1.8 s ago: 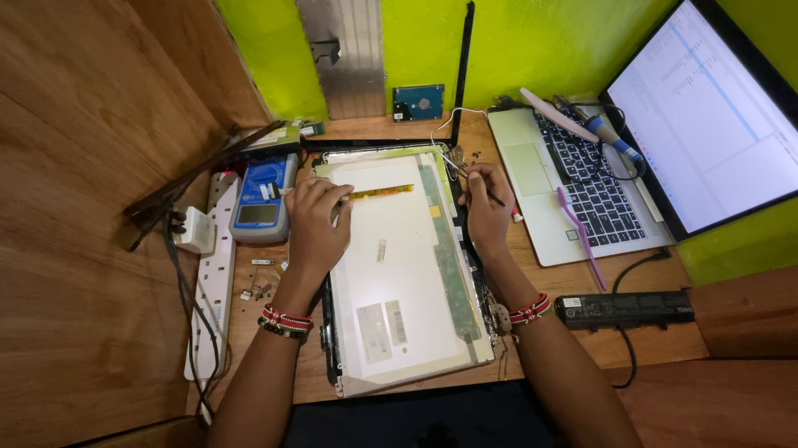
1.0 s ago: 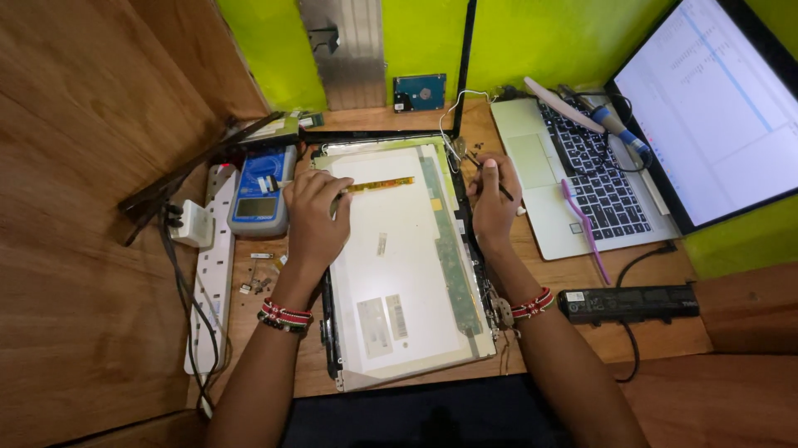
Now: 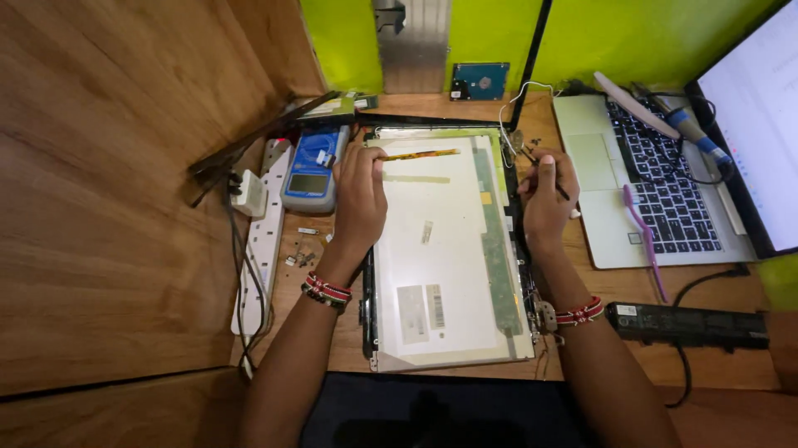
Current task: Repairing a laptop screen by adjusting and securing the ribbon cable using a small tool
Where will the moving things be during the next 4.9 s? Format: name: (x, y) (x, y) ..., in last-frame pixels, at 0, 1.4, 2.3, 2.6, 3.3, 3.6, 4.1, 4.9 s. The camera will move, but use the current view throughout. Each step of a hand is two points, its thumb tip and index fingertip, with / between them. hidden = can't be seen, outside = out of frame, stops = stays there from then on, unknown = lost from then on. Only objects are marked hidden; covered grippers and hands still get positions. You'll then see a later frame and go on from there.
narrow yellow circuit strip on a ribbon cable: (420, 154) (426, 175) (430, 179) stops
left hand: (378, 161)/(387, 160) (386, 173)/(392, 180) (391, 175)/(398, 181) (390, 174)/(398, 181) (391, 173)/(399, 179) (393, 182)/(401, 174) (332, 166)/(349, 145) (340, 168)/(344, 162)

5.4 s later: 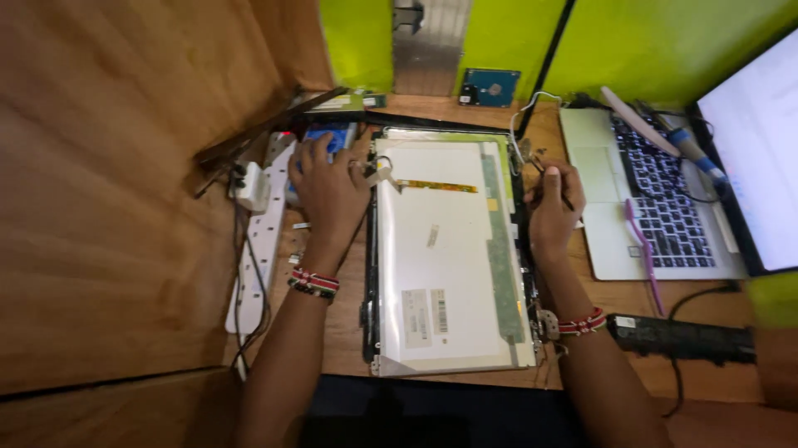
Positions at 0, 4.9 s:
left hand: (356, 171)/(353, 162) outside/(555, 437)
right hand: (555, 170)/(543, 165) (537, 171)/(541, 162)

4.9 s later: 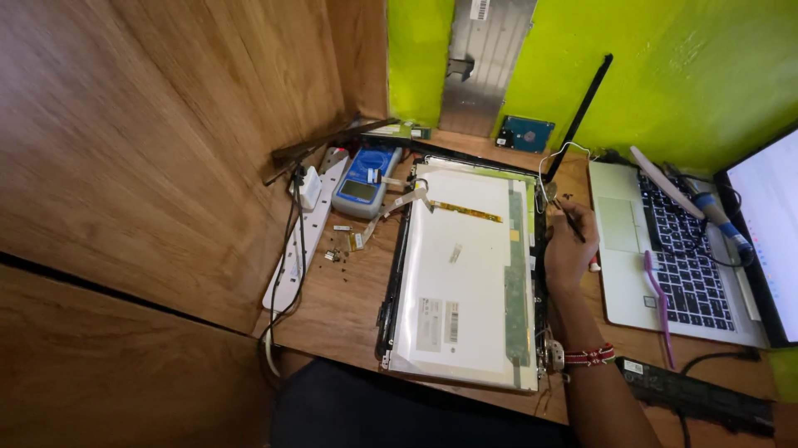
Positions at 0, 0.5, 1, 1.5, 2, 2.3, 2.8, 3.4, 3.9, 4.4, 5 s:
black tweezers: (569, 219) (572, 225) (575, 228) (574, 229) (573, 231) (580, 230) (585, 232) (583, 231) (582, 225) (576, 228) (587, 232)
left hand: outside (427, 324)/(447, 322) (413, 180)/(418, 172) (419, 189)/(406, 214) (407, 210)/(406, 215) (403, 212)/(397, 225) (407, 215)/(399, 225) stops
right hand: (557, 212)/(561, 204) (561, 217)/(562, 210) (562, 221)/(565, 213) (561, 221)/(564, 212) (560, 222)/(566, 213) (576, 215)/(571, 215) (583, 220)/(582, 221) (582, 227)/(579, 229) (585, 221)/(579, 225) (575, 221)/(568, 224) (590, 226)/(580, 231)

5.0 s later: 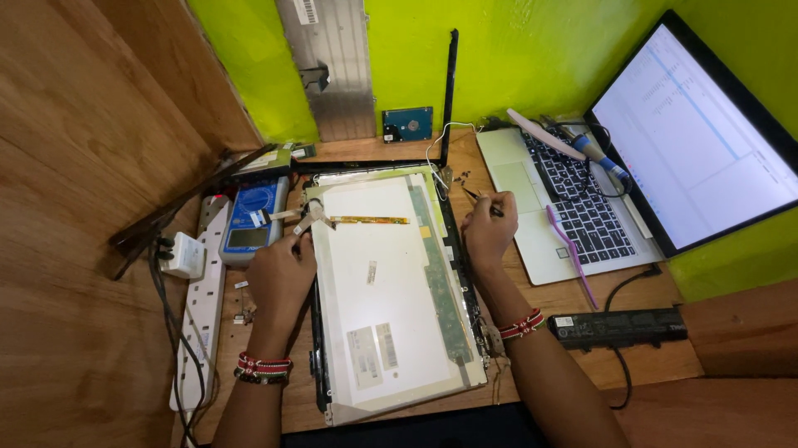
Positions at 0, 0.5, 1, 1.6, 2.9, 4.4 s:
right hand: (486, 196)/(478, 204) (481, 194)/(476, 199) (484, 193)/(478, 201) (488, 195)/(483, 200) (482, 195)/(479, 196) (470, 191)/(465, 189)

